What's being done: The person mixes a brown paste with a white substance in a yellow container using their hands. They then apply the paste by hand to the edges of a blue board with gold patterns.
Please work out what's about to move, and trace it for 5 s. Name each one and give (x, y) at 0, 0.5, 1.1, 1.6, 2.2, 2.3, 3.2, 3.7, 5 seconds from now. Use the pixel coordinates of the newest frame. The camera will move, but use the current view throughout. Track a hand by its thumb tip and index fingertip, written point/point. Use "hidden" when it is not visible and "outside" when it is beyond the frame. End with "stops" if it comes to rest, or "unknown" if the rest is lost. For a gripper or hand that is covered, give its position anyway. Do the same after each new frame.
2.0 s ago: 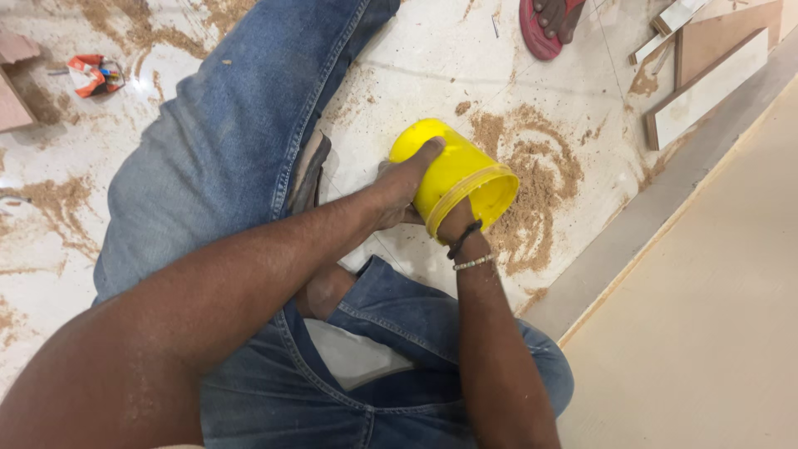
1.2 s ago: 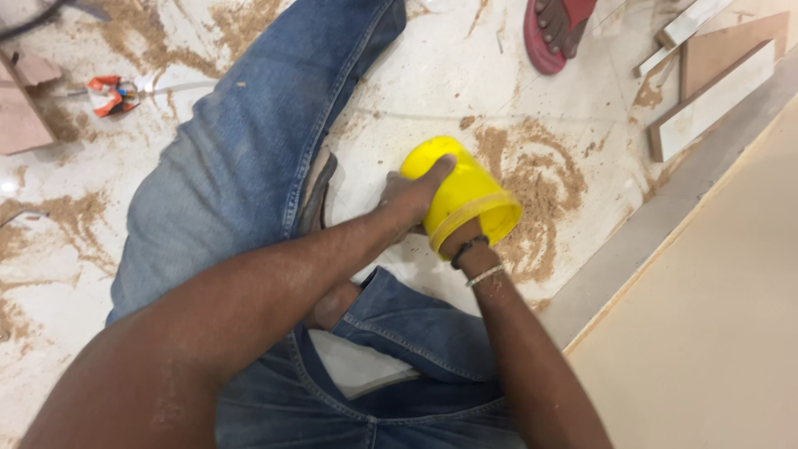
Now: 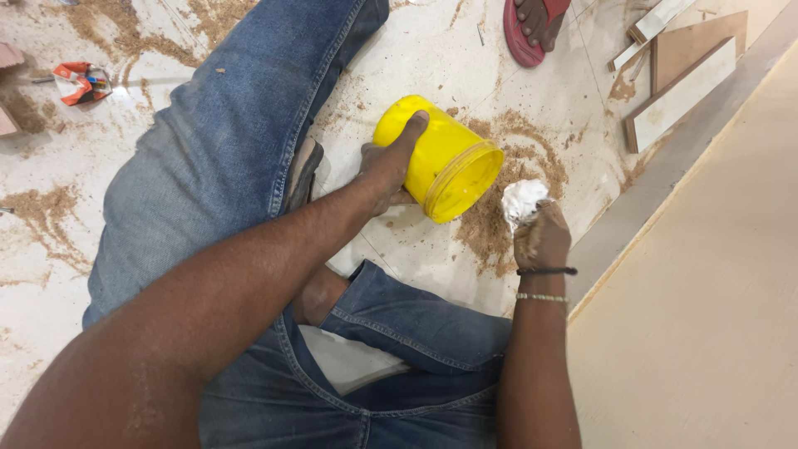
yellow plastic container: (439, 158) (439, 159) (440, 155) (438, 133) (437, 139) (439, 140) (441, 137) (444, 132) (443, 128)
brown sawdust paste: (491, 224) (488, 217) (494, 221) (501, 218) (493, 218) (495, 214) (492, 221) (487, 215) (474, 205)
left hand: (423, 117)/(397, 144) (423, 116)/(398, 146) (421, 111)/(415, 139) (392, 99)/(419, 130) (393, 104)/(415, 142) (394, 105)/(416, 142) (393, 109)/(409, 153) (396, 107)/(409, 151) (390, 109)/(396, 153)
right hand: (528, 206)/(522, 205) (485, 201)/(515, 189) (516, 194)/(528, 188) (516, 210)/(526, 205) (505, 206)/(526, 203) (508, 195)/(527, 190) (521, 188)/(521, 172) (506, 202)/(516, 197) (445, 196)/(465, 167)

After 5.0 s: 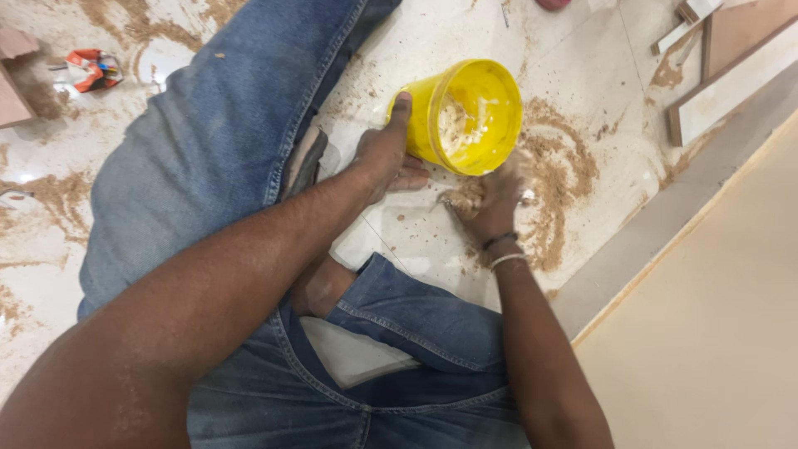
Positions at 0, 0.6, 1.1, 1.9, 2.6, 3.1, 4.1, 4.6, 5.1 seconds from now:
brown sawdust paste: (479, 200) (525, 206) (511, 214) (509, 212) (507, 202) (519, 205) (521, 211) (508, 208) (488, 203)
right hand: (464, 189)/(487, 159) (566, 171)/(559, 171) (505, 211)/(518, 195) (510, 220)/(539, 185) (528, 193)/(540, 187) (558, 193)/(567, 190) (552, 190)/(564, 181) (524, 199)/(541, 194) (484, 195)/(504, 170)

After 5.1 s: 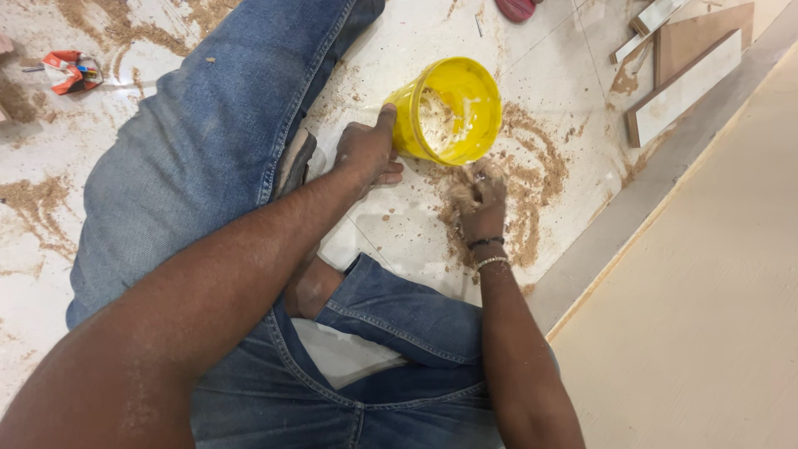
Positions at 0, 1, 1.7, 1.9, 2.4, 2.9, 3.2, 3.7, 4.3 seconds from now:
brown sawdust paste: (466, 203) (489, 210) (490, 209) (480, 212) (487, 206) (480, 211) (476, 228) (470, 224) (484, 211)
left hand: (391, 107)/(388, 141) (392, 112)/(388, 143) (388, 112)/(379, 138) (391, 112)/(385, 140) (397, 113)/(375, 122) (464, 209)/(460, 189) (456, 222)/(461, 195) (450, 222)/(447, 213) (464, 135)/(462, 125)
right hand: (462, 196)/(481, 172) (507, 197)/(518, 199) (518, 191)/(522, 177) (479, 227)/(499, 186) (505, 201)/(513, 191) (478, 218)/(475, 208) (463, 236)/(458, 219) (463, 243)/(461, 225) (504, 211)/(498, 199)

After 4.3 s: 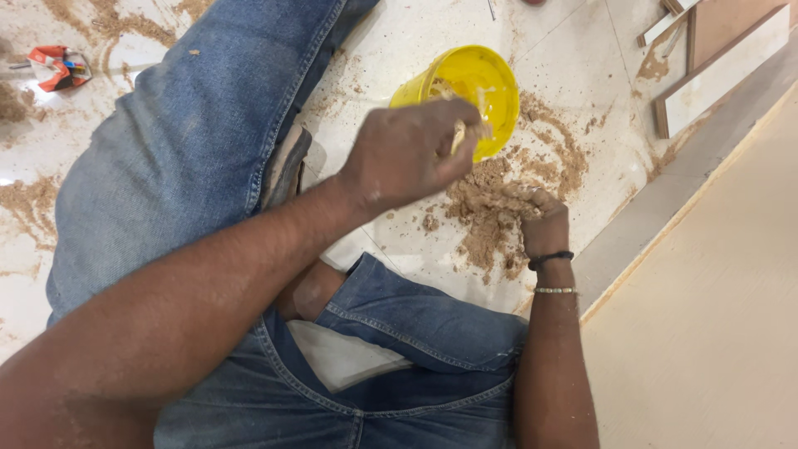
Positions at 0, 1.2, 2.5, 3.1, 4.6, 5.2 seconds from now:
brown sawdust paste: (496, 207) (493, 205) (496, 199) (475, 184) (490, 208) (499, 207)
left hand: (470, 130)/(469, 118) (387, 88)/(370, 70) (406, 98)/(401, 93) (403, 88)/(398, 85) (400, 89)/(395, 87) (399, 94)/(394, 89)
right hand: (517, 208)/(511, 195) (555, 193)/(547, 187) (543, 172)/(560, 163) (464, 189)/(474, 165) (505, 201)/(503, 187) (522, 211)/(529, 202)

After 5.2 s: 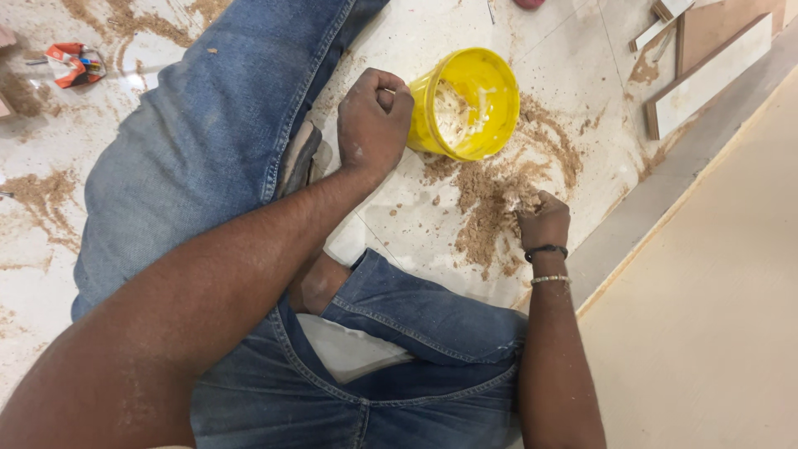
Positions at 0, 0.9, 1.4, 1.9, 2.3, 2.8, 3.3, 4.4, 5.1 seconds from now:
brown sawdust paste: (496, 206) (495, 203) (496, 204) (495, 218) (494, 216) (496, 207) (496, 219) (499, 210) (468, 213)
left hand: (403, 94)/(398, 89) (405, 96)/(400, 93) (411, 93)/(410, 86) (479, 235)/(487, 206) (477, 208)/(476, 202) (491, 127)/(466, 127) (475, 228)/(489, 193) (454, 212)/(450, 210) (479, 162)/(493, 150)
right hand: (519, 209)/(526, 200) (532, 203)/(524, 195) (526, 198)/(516, 193) (476, 220)/(480, 201) (482, 214)/(484, 201) (514, 202)/(508, 198) (488, 220)/(487, 206) (529, 200)/(526, 201) (453, 208)/(458, 202)

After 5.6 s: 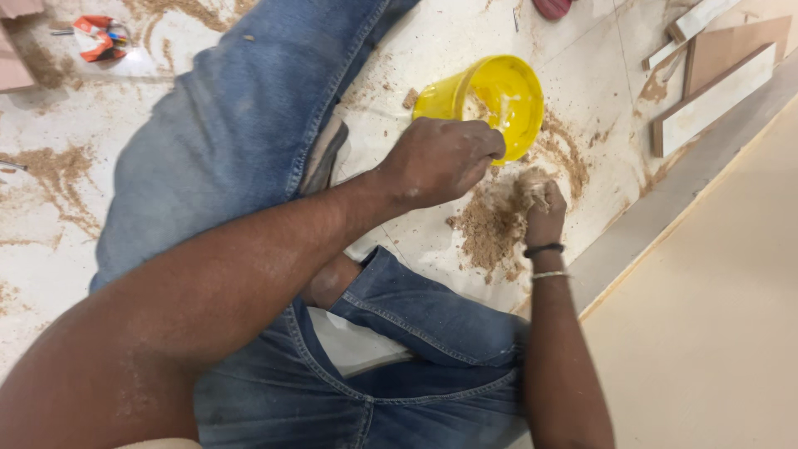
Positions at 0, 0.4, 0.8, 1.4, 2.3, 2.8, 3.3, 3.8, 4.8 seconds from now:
yellow plastic container: (486, 102) (486, 102) (486, 102) (486, 102) (486, 102) (486, 102) (486, 102) (486, 102) (515, 152)
brown sawdust paste: (499, 215) (487, 229) (495, 218) (488, 200) (502, 218) (486, 217) (491, 214) (483, 214) (501, 225)
left hand: (487, 160)/(495, 152) (488, 159)/(494, 152) (491, 158)/(496, 146) (489, 156)/(494, 145) (498, 140)/(502, 127) (493, 128)/(497, 116) (490, 118)/(494, 108) (486, 121)/(480, 79) (469, 194)/(498, 111)
right hand: (534, 195)/(528, 179) (492, 236)/(506, 203) (529, 205)/(529, 196) (458, 215)/(475, 186) (514, 210)/(524, 207) (492, 183)/(502, 168) (507, 192)/(507, 183) (499, 232)/(506, 209) (525, 207)/(529, 184)

